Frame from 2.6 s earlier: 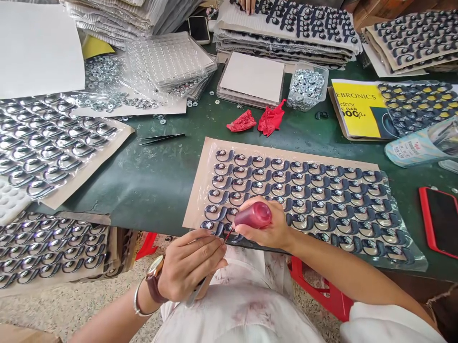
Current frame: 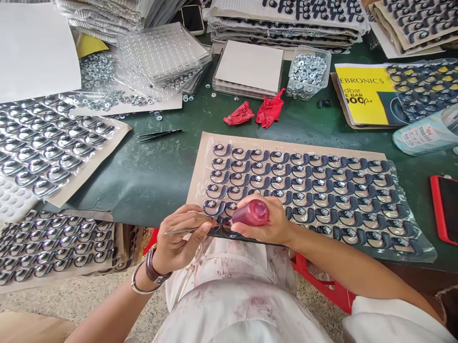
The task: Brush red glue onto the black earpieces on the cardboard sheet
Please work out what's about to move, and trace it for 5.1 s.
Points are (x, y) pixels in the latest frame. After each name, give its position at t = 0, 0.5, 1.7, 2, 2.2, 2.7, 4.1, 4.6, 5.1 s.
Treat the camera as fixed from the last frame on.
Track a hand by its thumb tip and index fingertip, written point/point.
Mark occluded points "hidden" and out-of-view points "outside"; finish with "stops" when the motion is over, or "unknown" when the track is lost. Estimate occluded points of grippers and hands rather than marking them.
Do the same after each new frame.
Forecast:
red glue squeeze bottle: (251, 213) (292, 156) (295, 135) (295, 100) (290, 122) (252, 177) stops
thin glue brush: (190, 230) (194, 236) (173, 191) (167, 180) (192, 226) (211, 230) (209, 234) stops
cardboard sheet of black earpieces: (299, 195) (299, 195) (274, 176) (276, 172) stops
left hand: (207, 224)/(216, 228) (210, 232)/(218, 236) (191, 134)/(186, 122) (179, 169)/(187, 158) (206, 213)/(215, 197) (223, 228)/(226, 218) stops
right hand: (232, 230)/(239, 213) (304, 141)/(275, 159) (300, 115)/(279, 140) (281, 94)/(286, 100) (285, 112)/(274, 129) (238, 183)/(240, 188) (240, 182)/(244, 188) (237, 184)/(244, 188) (238, 184)/(241, 185)

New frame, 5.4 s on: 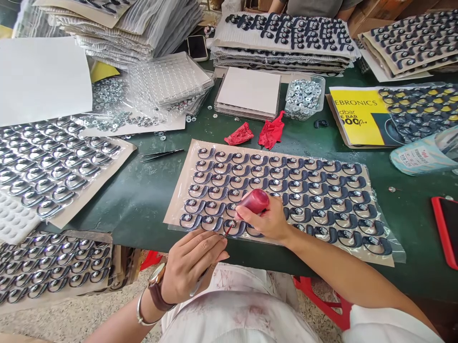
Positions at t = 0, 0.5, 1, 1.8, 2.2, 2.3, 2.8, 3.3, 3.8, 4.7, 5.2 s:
red glue squeeze bottle: (253, 203) (254, 204) (255, 206) (265, 195) (264, 171) (260, 173) (257, 189) (255, 190) (258, 186) (258, 187) (253, 195)
thin glue brush: (208, 266) (206, 262) (201, 255) (200, 244) (210, 246) (209, 244) (219, 241) (220, 240) (220, 240) (212, 228) (210, 213)
left hand: (223, 254)/(229, 247) (220, 250)/(227, 245) (217, 245)/(225, 242) (217, 234)/(225, 236) (222, 236)/(232, 236) (221, 237)/(231, 235) (234, 231)/(237, 223) (233, 230)/(239, 222) (233, 229)/(238, 222) (226, 221)/(235, 216) (222, 208)/(230, 209)

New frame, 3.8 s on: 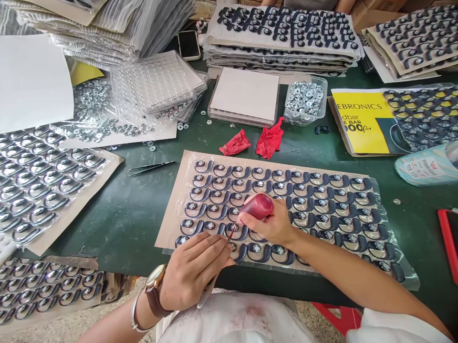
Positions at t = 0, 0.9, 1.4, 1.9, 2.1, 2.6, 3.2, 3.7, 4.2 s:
red glue squeeze bottle: (256, 208) (257, 209) (251, 219) (272, 180) (287, 174) (259, 190) (258, 192) (256, 194) (262, 189)
thin glue brush: (215, 274) (206, 261) (203, 243) (207, 260) (209, 260) (217, 247) (223, 251) stops
left hand: (229, 259)/(235, 252) (222, 249)/(231, 246) (217, 235)/(226, 237) (221, 245)/(232, 244) (222, 247)/(233, 243) (230, 238)/(237, 228) stops
right hand: (240, 216)/(244, 216) (241, 216)/(246, 221) (232, 234)/(240, 219) (281, 175)/(264, 193) (292, 174)/(272, 183) (243, 199)/(246, 197) (241, 200)/(247, 197) (239, 204)/(244, 197) (245, 197)/(249, 195)

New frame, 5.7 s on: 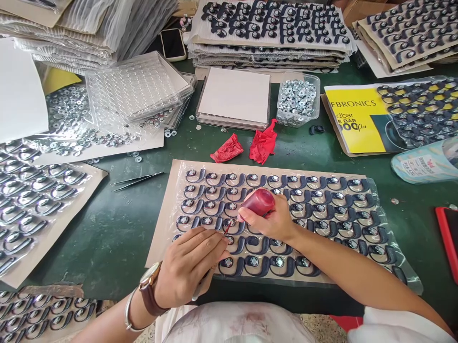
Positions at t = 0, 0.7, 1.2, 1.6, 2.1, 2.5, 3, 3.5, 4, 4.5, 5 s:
red glue squeeze bottle: (257, 203) (252, 209) (258, 184) (251, 189) (252, 187) (256, 185) (254, 184) (257, 185) (253, 190) (259, 170) (252, 173)
thin glue brush: (210, 267) (199, 251) (209, 253) (218, 245) (217, 245) (218, 245) (218, 245) (211, 235) (203, 223) (217, 221) (225, 229)
left hand: (221, 255)/(230, 246) (215, 240)/(224, 239) (221, 241)/(231, 232) (228, 236)/(234, 227) (229, 236)/(234, 226) (227, 237)/(233, 227) (226, 237)/(233, 227) (220, 228)/(232, 221) (218, 215)/(227, 214) (225, 218)/(234, 209) (232, 220)/(236, 211)
right hand: (239, 211)/(244, 215) (234, 222)/(240, 217) (241, 192)/(245, 195) (235, 199)/(239, 192) (236, 195)/(241, 195) (240, 190)/(244, 193) (238, 190)/(244, 193) (241, 188)/(246, 197) (235, 201)/(241, 196) (242, 175)/(247, 180) (235, 179)/(241, 181)

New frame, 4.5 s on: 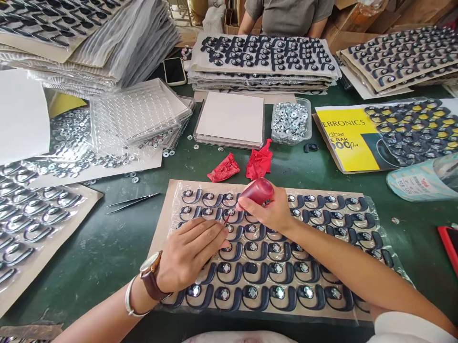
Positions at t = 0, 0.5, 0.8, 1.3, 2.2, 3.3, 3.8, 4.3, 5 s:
red glue squeeze bottle: (256, 193) (249, 196) (252, 193) (251, 192) (253, 192) (247, 177) (247, 177) (249, 176) (251, 175)
thin glue brush: (213, 251) (222, 258) (221, 256) (220, 255) (208, 239) (218, 230) stops
left hand: (221, 246)/(231, 236) (230, 248)/(234, 237) (230, 248)/(235, 237) (230, 246)/(235, 235) (217, 234)/(229, 227) (225, 224)/(231, 215) stops
right hand: (238, 201)/(244, 203) (232, 203)/(239, 203) (236, 199)/(241, 202) (235, 197)/(240, 202) (238, 197)/(242, 205) (232, 182)/(235, 190) (233, 180)/(236, 186) unknown

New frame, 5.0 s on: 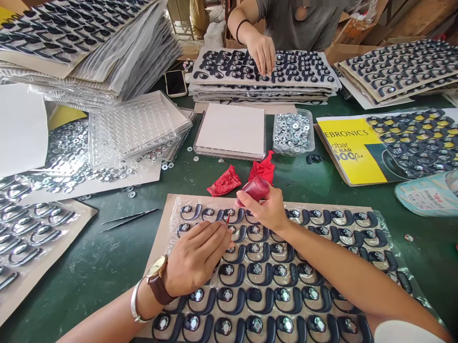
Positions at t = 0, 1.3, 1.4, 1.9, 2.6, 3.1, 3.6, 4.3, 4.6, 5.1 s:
red glue squeeze bottle: (254, 191) (256, 191) (256, 191) (255, 192) (259, 192) (270, 191) (284, 188) (278, 194) (277, 196) (282, 193)
thin glue brush: (220, 253) (215, 250) (212, 249) (204, 243) (198, 236) (218, 256) (241, 256) (250, 252) stops
left hand: (229, 247)/(235, 237) (225, 242)/(233, 234) (222, 240)/(232, 234) (217, 233)/(228, 229) (214, 230)/(223, 228) (224, 253)/(235, 244) (250, 250)/(258, 238) (259, 247)/(264, 235) stops
right hand: (239, 194)/(242, 201) (241, 193)/(244, 203) (241, 193)/(244, 204) (240, 195)/(243, 206) (244, 196)/(247, 205) (254, 194)/(255, 202) (270, 190)/(270, 199) (263, 199)/(266, 202) (262, 201)/(266, 203) (266, 198)/(269, 202)

